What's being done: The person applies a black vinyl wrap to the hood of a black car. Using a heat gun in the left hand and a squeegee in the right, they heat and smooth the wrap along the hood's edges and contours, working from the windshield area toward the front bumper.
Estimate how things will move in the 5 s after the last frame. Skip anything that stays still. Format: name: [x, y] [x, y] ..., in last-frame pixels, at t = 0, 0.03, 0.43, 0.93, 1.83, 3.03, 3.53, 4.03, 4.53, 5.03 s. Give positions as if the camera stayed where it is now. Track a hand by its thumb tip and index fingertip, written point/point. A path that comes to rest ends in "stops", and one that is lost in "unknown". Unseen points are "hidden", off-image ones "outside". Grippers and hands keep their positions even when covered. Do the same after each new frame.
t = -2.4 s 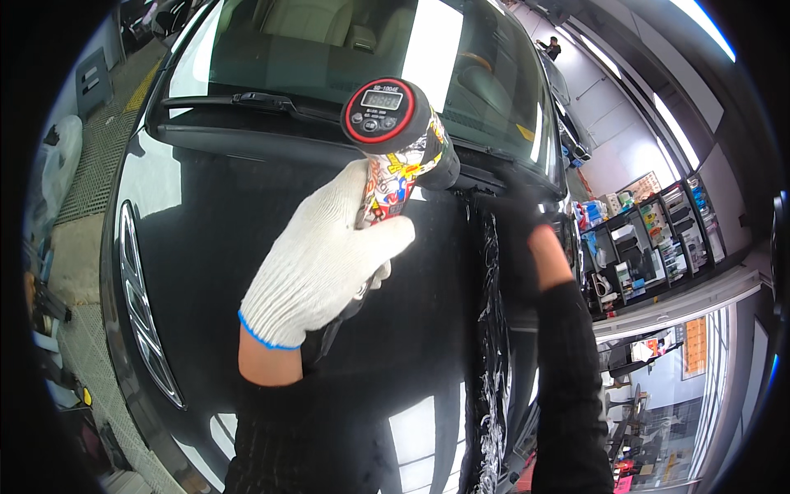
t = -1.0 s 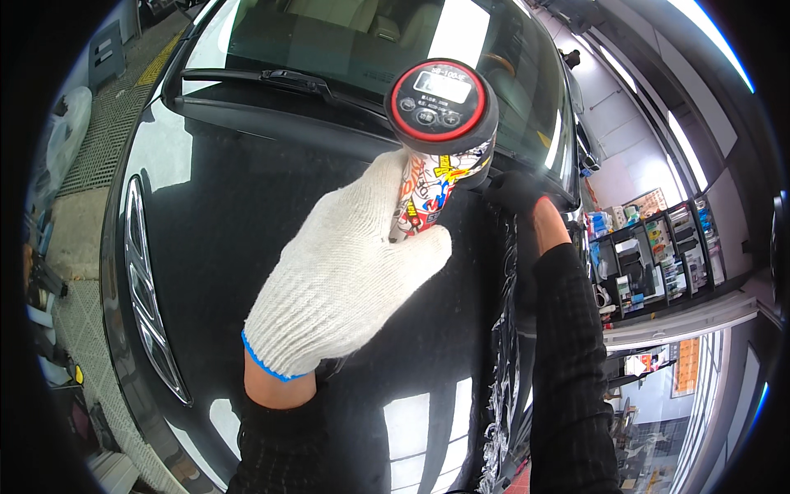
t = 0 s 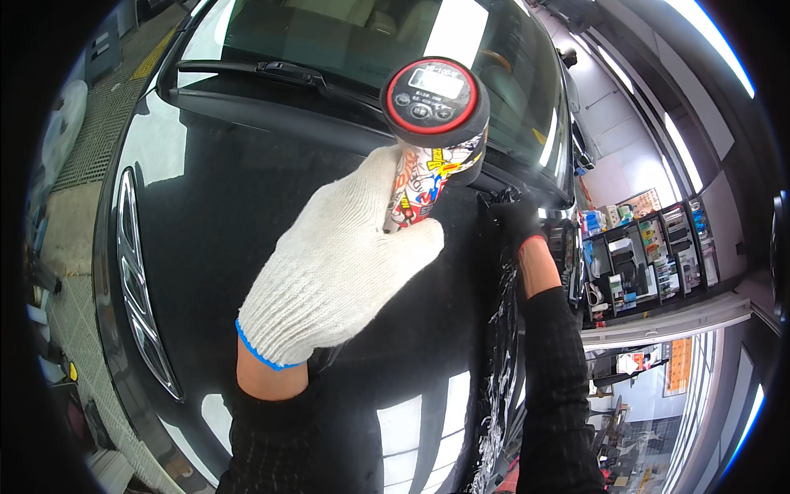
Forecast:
sticker-covered heat gun: [432, 158] [433, 159] [435, 159] [435, 156] [397, 146] [447, 132] [444, 156] [443, 166] [432, 163] [425, 158]
crumpled black vinyl film: [504, 340] [503, 340] [498, 342] [515, 348] [484, 329] [470, 338] [485, 221] [495, 298] [507, 321] [513, 328]
left hand: [421, 228]/[408, 184] [422, 229]/[408, 185] [426, 227]/[413, 184] [434, 226]/[418, 193] [401, 191]/[381, 200] [433, 200]/[419, 192] [438, 234]/[428, 195] [440, 237]/[427, 199] [434, 235]/[417, 195] [427, 230]/[411, 196]
right hand: [489, 206]/[499, 202] [490, 205]/[498, 200] [493, 242]/[513, 233] [513, 273]/[499, 279] [476, 443]/[487, 447] [482, 471]/[483, 469] [462, 240]/[504, 231] [484, 201]/[496, 207] [479, 201]/[484, 196] [473, 200]/[480, 192]

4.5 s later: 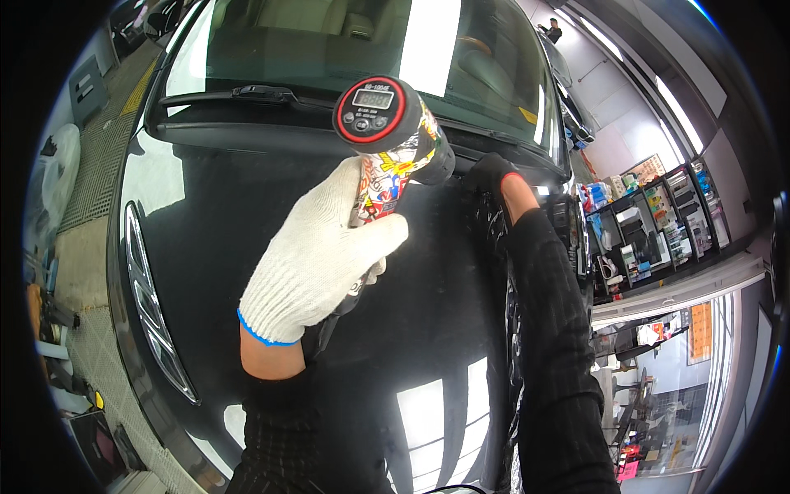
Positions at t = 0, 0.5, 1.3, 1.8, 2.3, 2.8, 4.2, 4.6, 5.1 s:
sticker-covered heat gun: [393, 158] [384, 155] [371, 147] [372, 145] [378, 145] [384, 145] [377, 144] [386, 145] [377, 149]
crumpled black vinyl film: [511, 303] [518, 309] [520, 308] [513, 315] [519, 313] [520, 315] [515, 319] [518, 319] [520, 314]
left hand: [399, 226]/[387, 190] [391, 222]/[380, 192] [378, 215]/[365, 184] [383, 213]/[369, 182] [385, 212]/[372, 182] [387, 215]/[369, 178] [379, 209]/[364, 175] stops
right hand: [469, 187]/[474, 182] [463, 187]/[470, 178] [466, 184]/[473, 182] [464, 177]/[462, 180] [472, 184]/[466, 177] [465, 173]/[473, 178] [462, 174]/[470, 178] [470, 174]/[470, 172] [467, 171]/[475, 166]

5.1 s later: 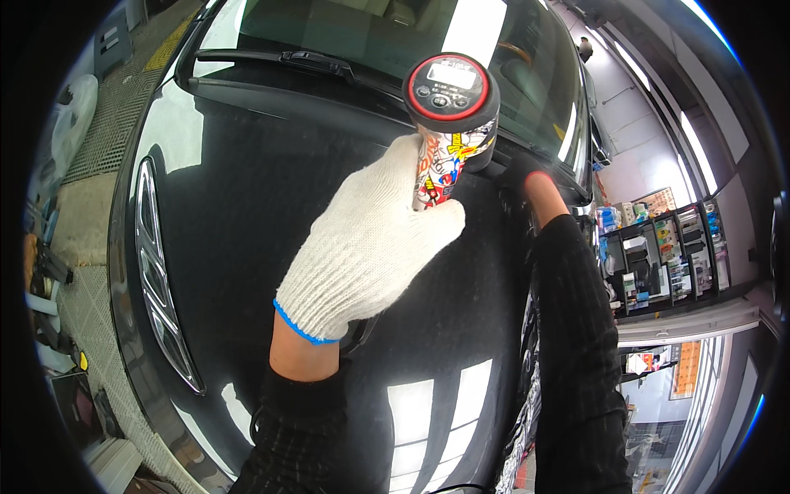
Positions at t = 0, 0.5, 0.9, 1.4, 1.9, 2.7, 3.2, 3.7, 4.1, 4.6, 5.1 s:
sticker-covered heat gun: [447, 144] [442, 138] [446, 139] [455, 148] [445, 140] [447, 143] [436, 139] [454, 145] [452, 146] [462, 139] [445, 135]
crumpled black vinyl film: [531, 327] [530, 327] [533, 331] [534, 331] [537, 320] [537, 326] [540, 321] [540, 325] [538, 324] [537, 326] [515, 334]
left hand: [445, 208]/[426, 172] [438, 203]/[415, 166] [438, 205]/[413, 170] [442, 211]/[419, 169] [436, 205]/[415, 163] [442, 207]/[421, 169] [428, 202]/[408, 164] [438, 210]/[416, 165] [442, 206]/[417, 165] [460, 206]/[442, 177] [459, 198]/[445, 168]

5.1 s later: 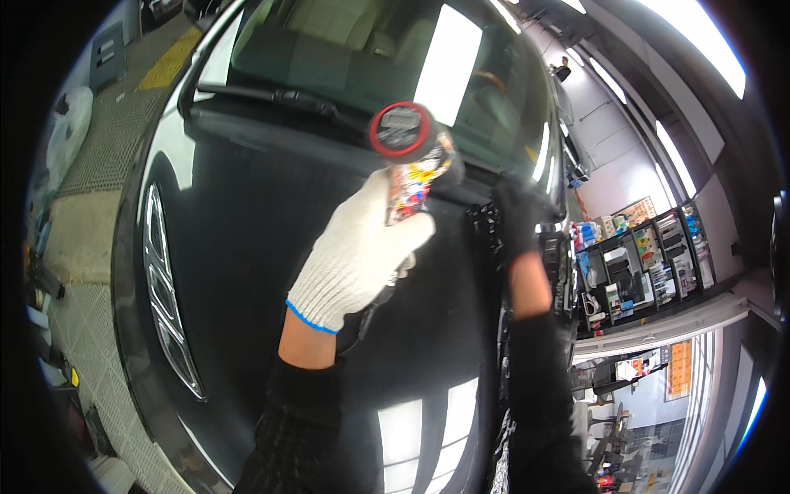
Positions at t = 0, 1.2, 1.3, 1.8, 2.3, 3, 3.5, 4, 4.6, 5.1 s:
sticker-covered heat gun: [413, 170] hidden hidden [70, 123] [187, 15] [395, 85] [409, 106] [415, 116] [422, 121] [424, 127]
crumpled black vinyl film: [504, 333] [504, 333] [504, 333] [504, 333] [504, 333] [504, 333] [496, 311] [499, 322] [510, 338] [513, 338]
right hand: [484, 200]/[485, 189] outside outside outside outside [407, 383]/[418, 379] [486, 263]/[492, 256] [492, 266]/[497, 273] [486, 273]/[491, 274] [494, 281]/[500, 280]

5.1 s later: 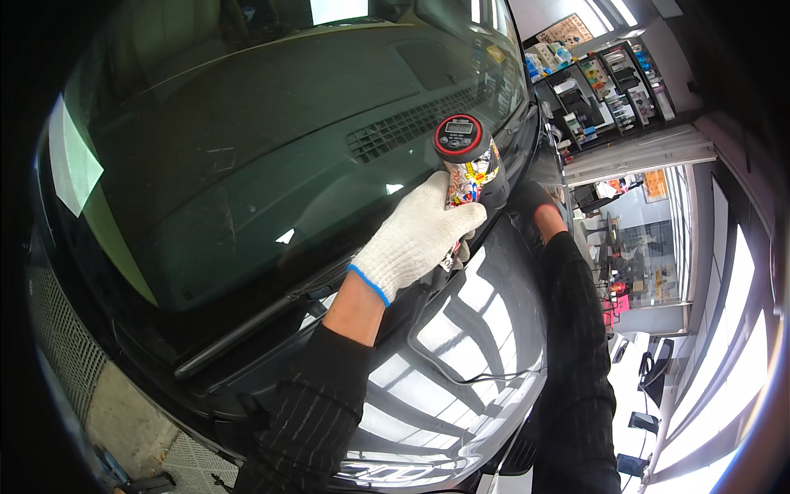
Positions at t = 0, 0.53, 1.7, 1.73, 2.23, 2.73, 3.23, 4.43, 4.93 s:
sticker-covered heat gun: [469, 173] [466, 174] [485, 174] [485, 174] [495, 179] [404, 191] [384, 195] [371, 206] [375, 207]
crumpled black vinyl film: [528, 235] [531, 237] [546, 269] [546, 269] [546, 269] [523, 225] [523, 228] [530, 242] [528, 246]
left hand: [482, 210]/[472, 206] [479, 214]/[469, 207] [497, 211]/[486, 203] [498, 209]/[488, 201] [508, 216]/[494, 207] [421, 254]/[404, 231] [398, 263]/[386, 238] [373, 284]/[376, 249] [383, 280]/[378, 245]
right hand: [508, 208]/[511, 203] [502, 203]/[504, 202] [517, 267]/[508, 265] [512, 274]/[504, 271] [504, 270]/[496, 265] [543, 217]/[537, 213] [523, 173]/[522, 169] [501, 208]/[500, 201] [497, 204]/[502, 203]

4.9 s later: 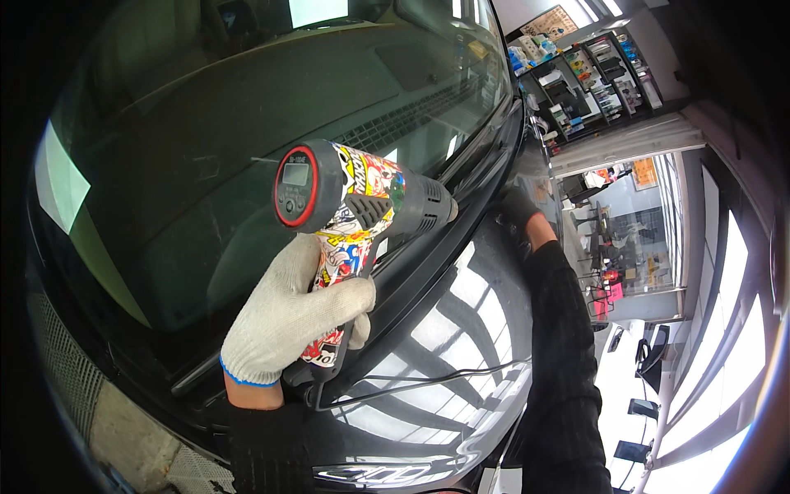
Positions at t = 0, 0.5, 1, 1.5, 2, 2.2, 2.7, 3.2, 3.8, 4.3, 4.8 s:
crumpled black vinyl film: [516, 241] [523, 249] [526, 243] [525, 258] [545, 273] [545, 273] [546, 269] [546, 272] [544, 277] [532, 273] [532, 277]
left hand: [365, 290]/[360, 254] [372, 284]/[359, 253] [361, 292]/[358, 255] [379, 284]/[367, 253] [374, 283]/[368, 253] [377, 285]/[371, 253] [384, 284]/[368, 253] stops
right hand: [483, 200]/[488, 199] [485, 204]/[485, 203] [493, 201]/[497, 201] [497, 202]/[500, 202] [499, 197]/[500, 197] [501, 201]/[502, 199] [500, 205]/[501, 200] [503, 204]/[500, 204] [498, 204]/[497, 201] [500, 206]/[498, 205] [504, 210]/[501, 207]

